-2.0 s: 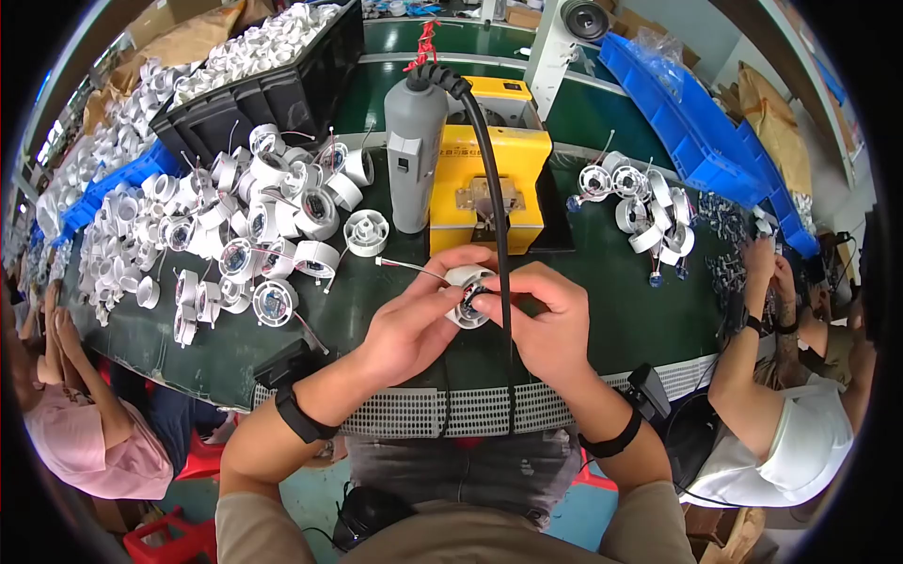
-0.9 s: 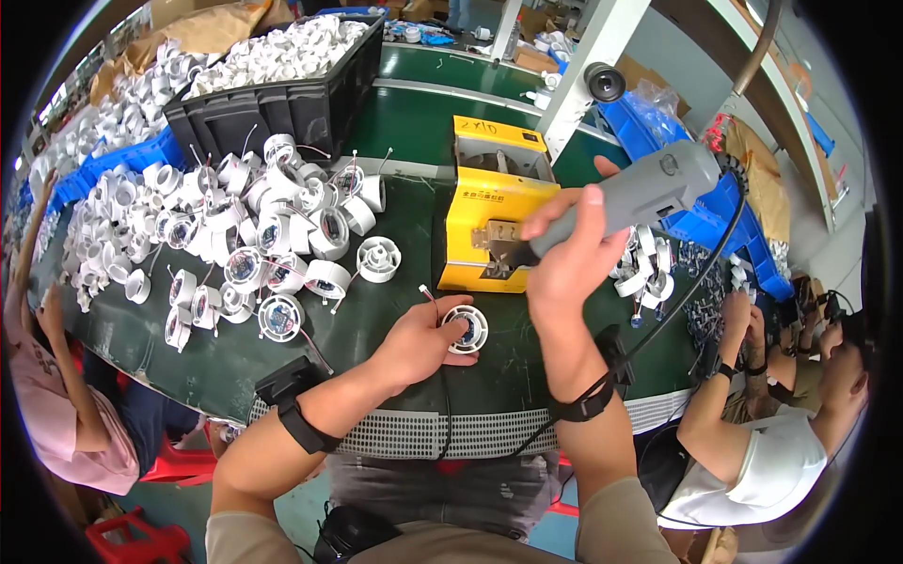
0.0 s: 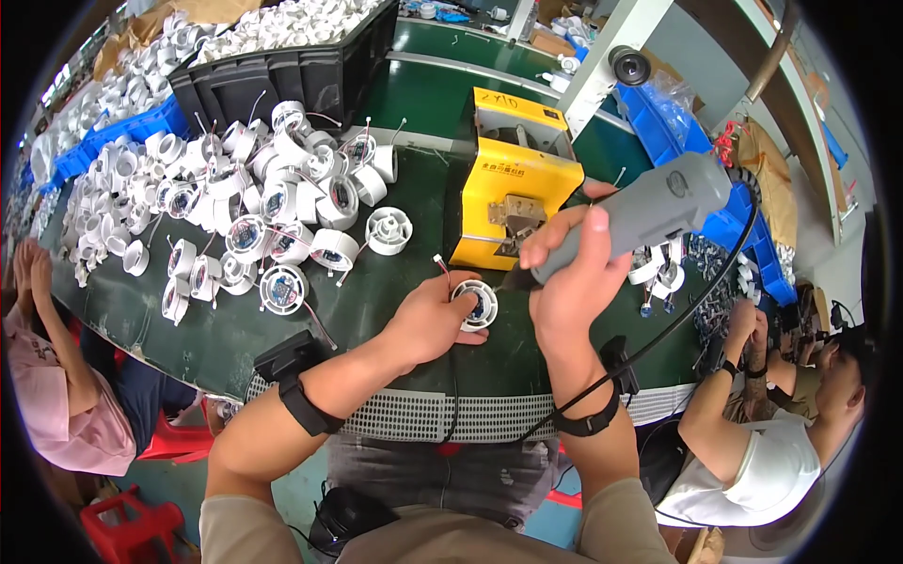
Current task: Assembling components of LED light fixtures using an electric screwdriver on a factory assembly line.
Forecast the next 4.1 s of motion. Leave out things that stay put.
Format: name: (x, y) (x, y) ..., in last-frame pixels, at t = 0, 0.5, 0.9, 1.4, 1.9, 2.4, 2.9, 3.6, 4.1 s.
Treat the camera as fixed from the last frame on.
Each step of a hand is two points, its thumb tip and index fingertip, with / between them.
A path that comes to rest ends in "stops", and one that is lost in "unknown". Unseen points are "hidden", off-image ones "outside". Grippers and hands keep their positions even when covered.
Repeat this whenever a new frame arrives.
grey electric screwdriver: (632, 219) (609, 228) (589, 237) (469, 149) stops
white lamp housing with wired circuit board: (473, 305) (471, 306) (454, 308) (339, 202) stops
white lamp housing with wired circuit board: hidden hidden hidden (592, 215) (565, 264) (472, 295) (473, 300) (478, 292) (491, 302)
left hand: (474, 294)/(481, 285) (474, 294)/(483, 291) (458, 293)/(462, 282) (370, 219)/(359, 208) (501, 312)/(496, 308) (478, 322)/(488, 260) (478, 311)/(493, 272) (462, 275)/(483, 261) (487, 309)/(505, 259)
right hand: (593, 205)/(583, 187) (558, 233)/(549, 210) (561, 265)/(533, 223) (597, 233)/(594, 212) (570, 296)/(584, 280) (513, 305)/(494, 300) (526, 306)/(524, 316) (525, 303)/(529, 286) (509, 315)/(512, 294)

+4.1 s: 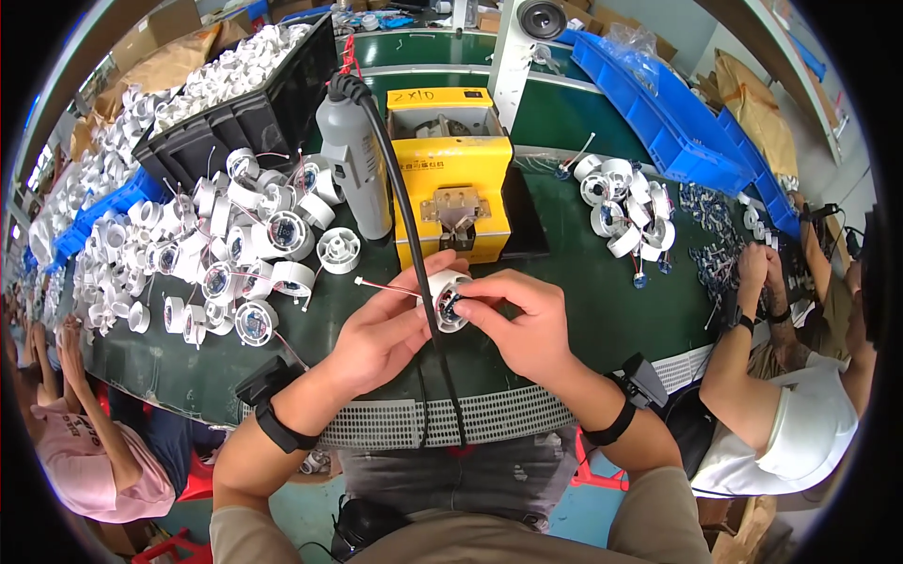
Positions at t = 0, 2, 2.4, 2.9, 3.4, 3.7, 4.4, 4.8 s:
grey electric screwdriver: (356, 161) (534, 151) (507, 202) (492, 210) (353, 164) stops
white lamp housing with wired circuit board: (447, 300) (442, 305) (441, 306) (443, 305) (259, 242) (245, 279) stops
white lamp housing with wired circuit board: (587, 168) hidden hidden hidden (552, 192) (564, 182) (417, 294) (420, 300)
left hand: (433, 310)/(451, 255) (439, 303)/(447, 288) (438, 301)/(446, 288) (440, 299)/(448, 288) (268, 230)/(203, 200) (362, 283)/(361, 282) (400, 332)/(425, 258) (421, 344)/(434, 264)
right hand: (466, 311)/(463, 289) (500, 148)/(502, 135) (481, 217)/(477, 190) (463, 233)/(460, 200) (553, 194)/(556, 158) (575, 196)/(568, 169) (458, 297)/(447, 294) (463, 295)/(451, 294)

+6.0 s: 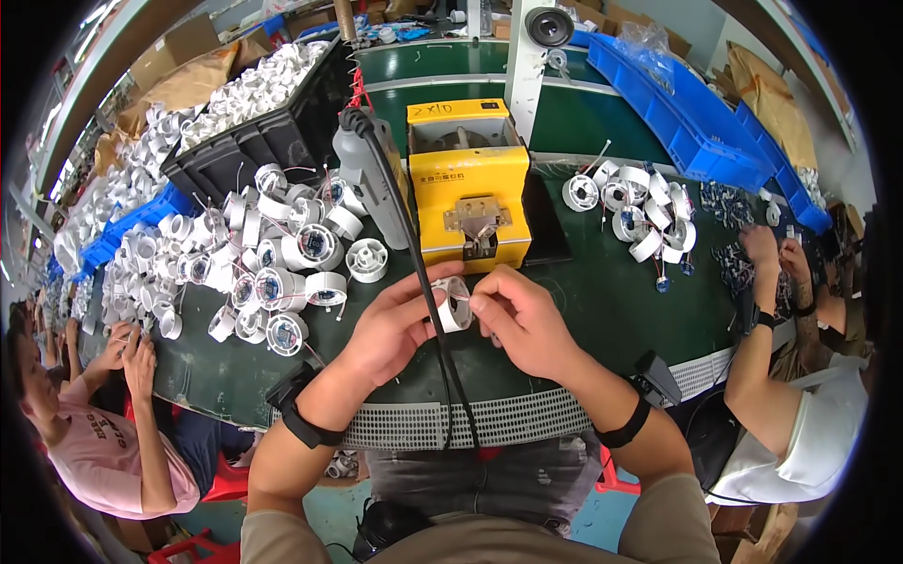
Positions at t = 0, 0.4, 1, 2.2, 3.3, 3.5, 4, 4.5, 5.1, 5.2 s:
grey electric screwdriver: (374, 180) (374, 180) (374, 180) (544, 134) (503, 202) (505, 204) (376, 183) stops
white lamp housing with wired circuit board: (449, 303) (440, 291) (454, 306) (461, 309) (460, 307) (462, 307) (276, 225) hidden hidden hidden
white lamp housing with wired circuit board: (580, 193) (580, 193) (580, 193) hidden hidden hidden (576, 189) (578, 219) (487, 291) (487, 292)
left hand: (441, 290)/(460, 271) (421, 282)/(437, 257) (446, 311)/(468, 254) (460, 299)/(470, 287) (458, 297)/(471, 289) (461, 297)/(473, 288) (306, 245)/(244, 213) (474, 328)/(469, 311) (482, 320)/(490, 272) (483, 323)/(490, 274)
right hand: (474, 306)/(479, 306) (492, 298)/(489, 282) (474, 310)/(475, 287) (525, 133)/(534, 113) (477, 227)/(480, 194) (475, 231)/(477, 199) (565, 185)/(582, 164) (558, 241)/(573, 194) (508, 294)/(498, 275) (512, 288)/(504, 288)

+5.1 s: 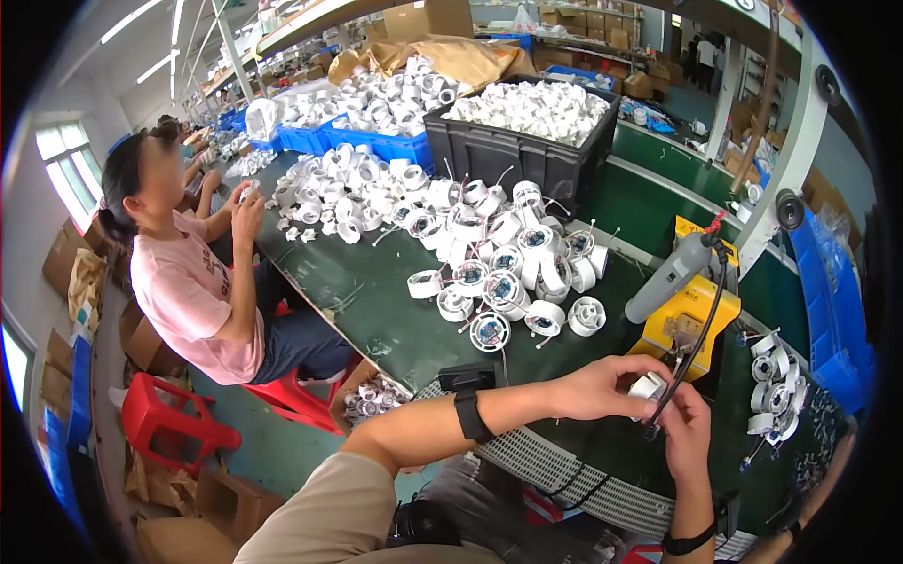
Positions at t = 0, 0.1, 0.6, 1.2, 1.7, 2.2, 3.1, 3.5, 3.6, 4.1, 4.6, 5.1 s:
grey electric screwdriver: (669, 278) (669, 278) (669, 278) (669, 278) (669, 278) (669, 278) (769, 310) (773, 303) (771, 302) (767, 320) (743, 357) (737, 361)
white lamp housing with wired circuit board: (648, 391) (647, 392) (627, 396) (636, 392) (644, 393) (645, 398) (627, 403) stops
left hand: (651, 411)/(673, 378) (651, 413)/(672, 380) (632, 357)/(646, 383) (636, 363)/(650, 373) (642, 383)/(661, 366) (647, 405)/(664, 365) (632, 401)/(643, 389) (631, 403)/(640, 390) (631, 403)/(640, 390) (631, 397)/(639, 387) (634, 392)/(640, 384) (636, 390)/(639, 386)
right hand: (671, 402)/(670, 383) (674, 399)/(668, 396) (642, 412)/(649, 421) (658, 403)/(668, 394) (653, 405)/(653, 388) (644, 403)/(662, 384) (731, 304)/(749, 270) (754, 291)/(760, 273) (751, 290)/(758, 275) (746, 309)/(750, 293) (710, 358)/(717, 327) (698, 366)/(703, 334)

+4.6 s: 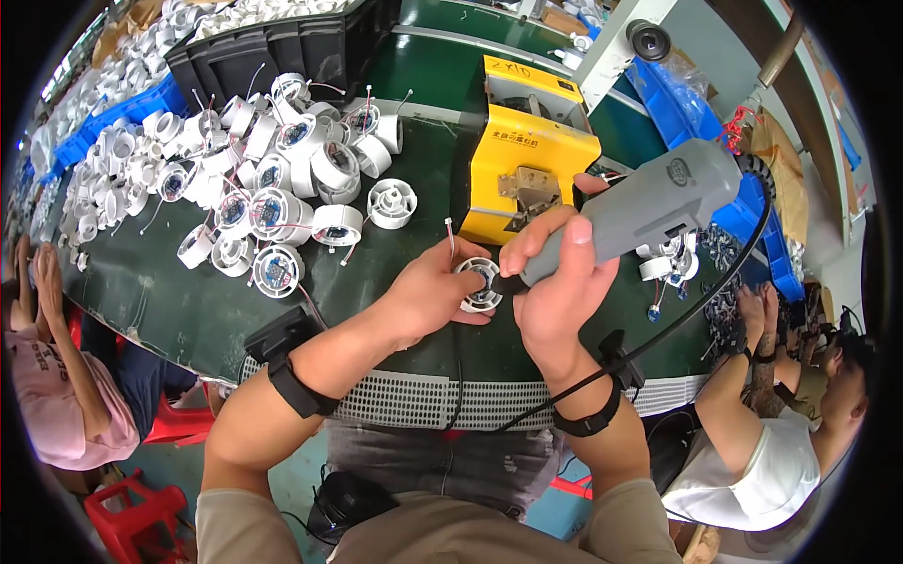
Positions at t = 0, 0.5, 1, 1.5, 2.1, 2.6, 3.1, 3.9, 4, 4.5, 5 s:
grey electric screwdriver: (635, 211) (629, 219) (474, 120) stops
white lamp housing with wired circuit board: (655, 268) (655, 268) (648, 265) (543, 312) (511, 274) (487, 280) (492, 285) (487, 258) (486, 256) (499, 284) (499, 291)
left hand: (484, 276)/(488, 263) (485, 273)/(488, 265) (308, 169)/(248, 105) (521, 324)/(514, 290) (509, 312)/(523, 251) (481, 268)/(499, 244) (489, 290)/(498, 245) (465, 253)/(484, 228) (464, 252)/(481, 220) (499, 306)/(522, 240) (503, 291)/(509, 250)
right hand: (577, 217)/(573, 175) (563, 232)/(555, 187) (629, 265)/(656, 242) (553, 335)/(561, 312) (542, 272)/(525, 264) (521, 289)/(522, 308) (520, 282)/(522, 302) (541, 277)/(549, 263) (535, 289)/(533, 274) (502, 296)/(519, 282) (509, 284)/(515, 257)

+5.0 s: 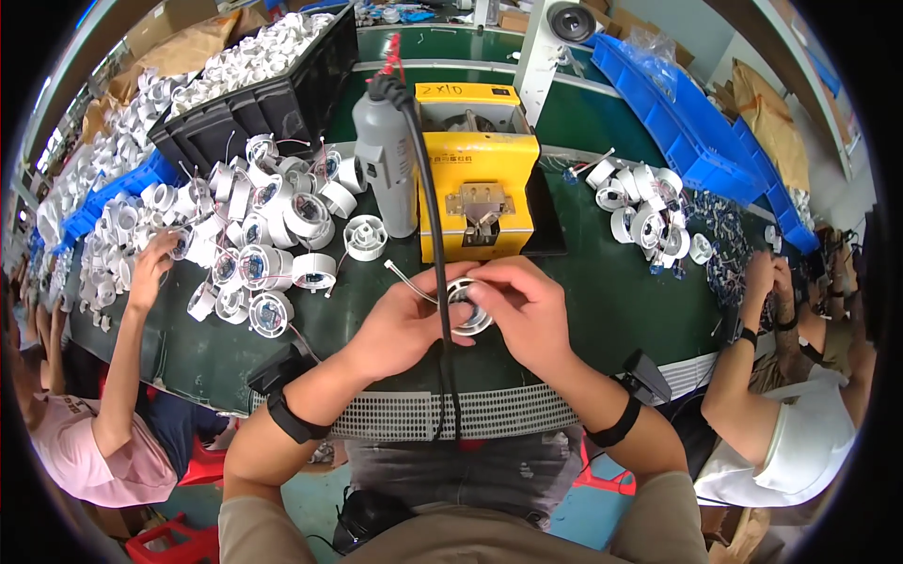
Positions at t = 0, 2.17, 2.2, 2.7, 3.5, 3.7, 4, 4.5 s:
grey electric screwdriver: (387, 158) (519, 198) (522, 200) (384, 156) stops
white lamp housing with wired circuit board: (467, 305) (437, 302) (436, 302) hidden hidden hidden hidden hidden
white lamp housing with wired circuit board: hidden hidden hidden (639, 231) (432, 298) (429, 297) (438, 296) (420, 277)
left hand: (469, 304)/(475, 263) (442, 288)/(451, 277) (438, 290)/(444, 278) (254, 211)/(197, 187) (420, 270)/(454, 267) (415, 258)/(451, 271) (407, 247)/(453, 272) (387, 254)/(408, 239)
right hand: (478, 296)/(479, 270) (472, 239)/(474, 201) (478, 244)/(474, 200) (628, 250)/(649, 216) (490, 287)/(484, 261) (479, 295)/(469, 300) (467, 308)/(475, 315) (471, 289)/(475, 273)

